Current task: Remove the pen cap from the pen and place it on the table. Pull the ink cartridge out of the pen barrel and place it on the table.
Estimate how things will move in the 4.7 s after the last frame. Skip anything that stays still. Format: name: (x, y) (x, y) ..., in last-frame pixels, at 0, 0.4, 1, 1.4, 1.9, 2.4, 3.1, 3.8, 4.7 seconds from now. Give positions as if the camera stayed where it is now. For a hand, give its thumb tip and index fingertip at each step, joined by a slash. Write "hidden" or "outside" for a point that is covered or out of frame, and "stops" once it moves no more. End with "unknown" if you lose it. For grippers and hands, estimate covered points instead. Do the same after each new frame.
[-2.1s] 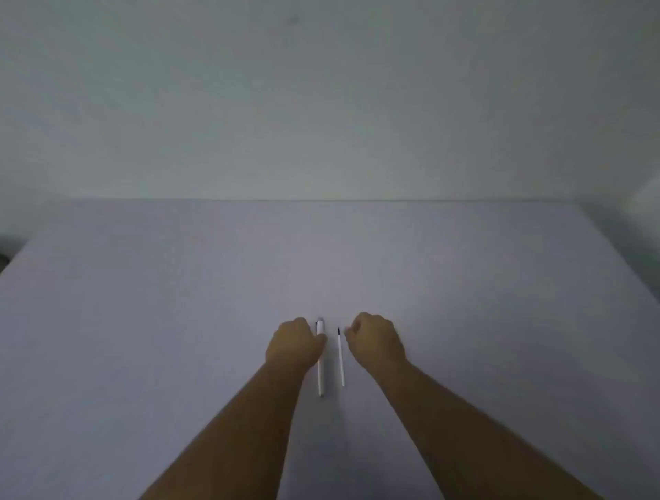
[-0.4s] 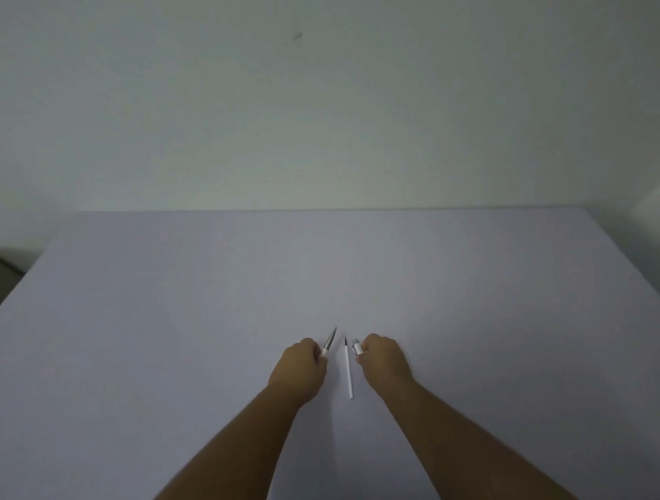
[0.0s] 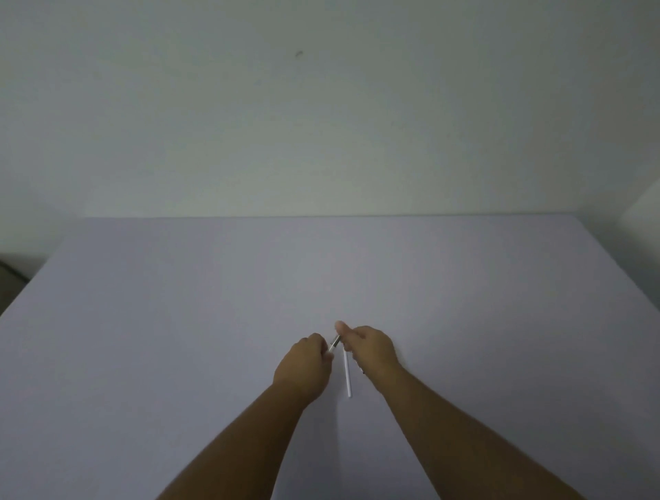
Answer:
white pen barrel: (329, 353) (338, 330) (342, 324) (342, 324) (343, 320) (342, 319) (343, 311) (326, 334) (329, 340)
silver pen grip section: (335, 342) (346, 321) (348, 317) (349, 318) (352, 309) (351, 309) (356, 293) (367, 340) (369, 356)
left hand: (328, 346)/(323, 352) (334, 327)/(333, 339) (337, 319)/(334, 328) (338, 319)/(333, 330) (337, 314)/(333, 325) (336, 313)/(333, 324) (340, 310)/(343, 304) (324, 335)/(333, 329) (328, 340)/(334, 334)
right hand: (338, 323)/(343, 345) (342, 310)/(340, 319) (346, 303)/(347, 313) (348, 306)/(349, 313) (349, 299)/(351, 311) (349, 302)/(346, 304) (358, 293)/(348, 279) (378, 344)/(368, 340) (372, 338)/(366, 334)

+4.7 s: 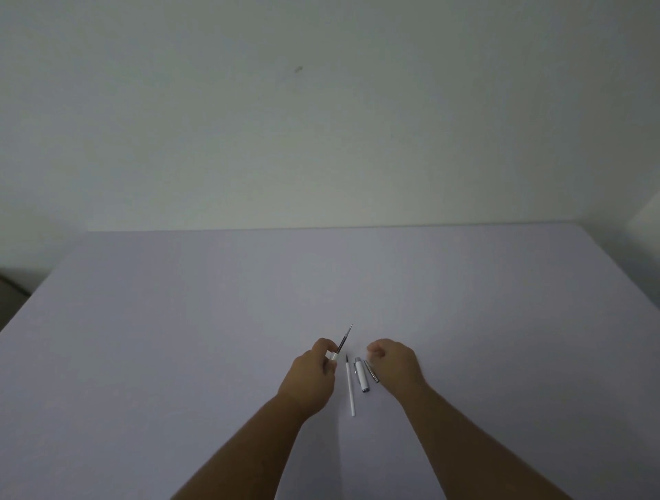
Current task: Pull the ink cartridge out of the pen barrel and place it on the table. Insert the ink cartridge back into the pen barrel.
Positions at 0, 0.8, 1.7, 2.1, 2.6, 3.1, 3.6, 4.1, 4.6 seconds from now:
white pen barrel: (331, 357) (333, 361) (316, 359) (322, 366) (332, 364) (342, 359) (330, 365) (336, 367) (341, 359)
silver pen grip section: (372, 372) (372, 372) (372, 372) (372, 372) (372, 372) (372, 372) (370, 346) (367, 319) (350, 339)
white ink cartridge: (350, 386) (350, 386) (344, 366) (349, 346) (356, 341) (349, 350) (339, 347) (348, 349) hidden
clear ink cartridge with dark ink: (343, 340) (390, 374) (382, 372) stops
left hand: (330, 357)/(336, 350) (333, 360)/(335, 354) (316, 358)/(312, 355) (321, 367)/(318, 362) (335, 364)/(334, 362) (344, 357)/(342, 356) (333, 363)/(339, 348) (340, 362)/(344, 348) (342, 357)/(342, 347)
right hand: (376, 354)/(369, 349) (384, 358)/(385, 365) (354, 376)/(349, 375) (349, 345)/(347, 353) (360, 337)/(355, 346) (348, 335)/(349, 342) (374, 361)/(378, 369) (369, 317)/(363, 319) (352, 337)/(348, 330)

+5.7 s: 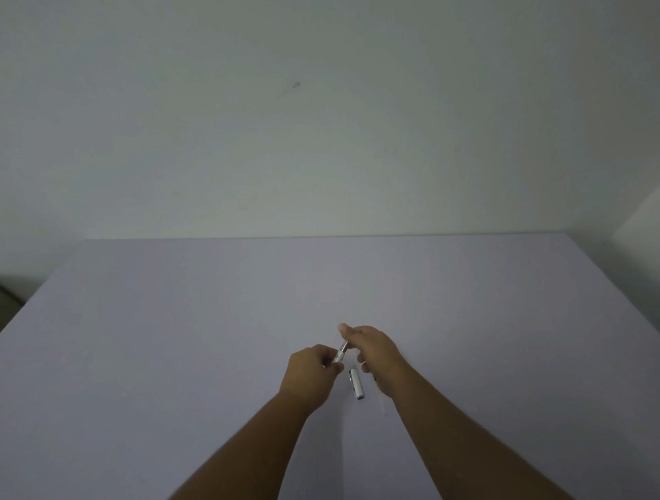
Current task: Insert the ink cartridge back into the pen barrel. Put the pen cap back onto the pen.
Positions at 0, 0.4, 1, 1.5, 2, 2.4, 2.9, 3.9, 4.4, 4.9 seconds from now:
white pen barrel: (337, 361) (338, 359) (340, 362) (343, 360) (341, 361) (340, 359) (337, 361) (319, 390) (323, 390) (327, 385)
white pen cap with clip: (356, 383) (356, 383) (356, 383) (356, 383) (356, 383) (356, 383) (356, 383) (352, 371) (341, 330) (337, 348)
silver pen grip section: (344, 347) (345, 346) (346, 353) (351, 349) (347, 350) (348, 345) (344, 344) (326, 356) (333, 356) hidden
left hand: (338, 357)/(337, 352) (338, 358)/(337, 355) (340, 361)/(338, 359) (344, 360)/(342, 357) (344, 362)/(338, 360) (342, 359)/(337, 359) (340, 362)/(333, 360) (330, 382)/(323, 379) (336, 380)/(327, 379) (337, 376)/(329, 375)
right hand: (339, 326)/(345, 341) (341, 334)/(341, 342) (337, 337)/(345, 349) (345, 336)/(347, 344) (343, 336)/(349, 347) (337, 330)/(350, 344) (338, 337)/(339, 339) (354, 365)/(358, 362) (342, 320)/(338, 326) (334, 338)/(334, 344)

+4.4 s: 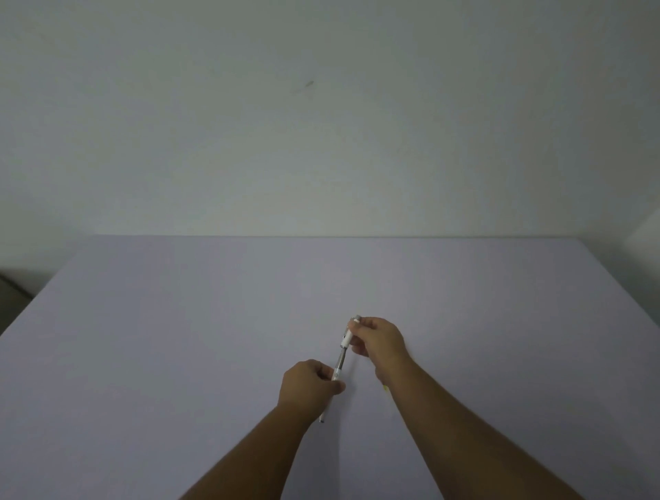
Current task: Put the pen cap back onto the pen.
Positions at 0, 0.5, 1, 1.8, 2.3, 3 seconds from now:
white pen cap with clip: (351, 332) (346, 350) (338, 361) stops
clear ink cartridge with dark ink: hidden hidden (379, 368) (361, 385) (357, 387) (357, 388)
left hand: (343, 383)/(335, 381) (345, 378)/(337, 377) (342, 389)/(332, 386) (344, 390)/(334, 392) stops
right hand: (351, 322)/(346, 328) (342, 340)/(342, 346) (384, 371)/(386, 368) (366, 380)/(363, 377) (359, 381)/(359, 379) (359, 380)/(359, 380)

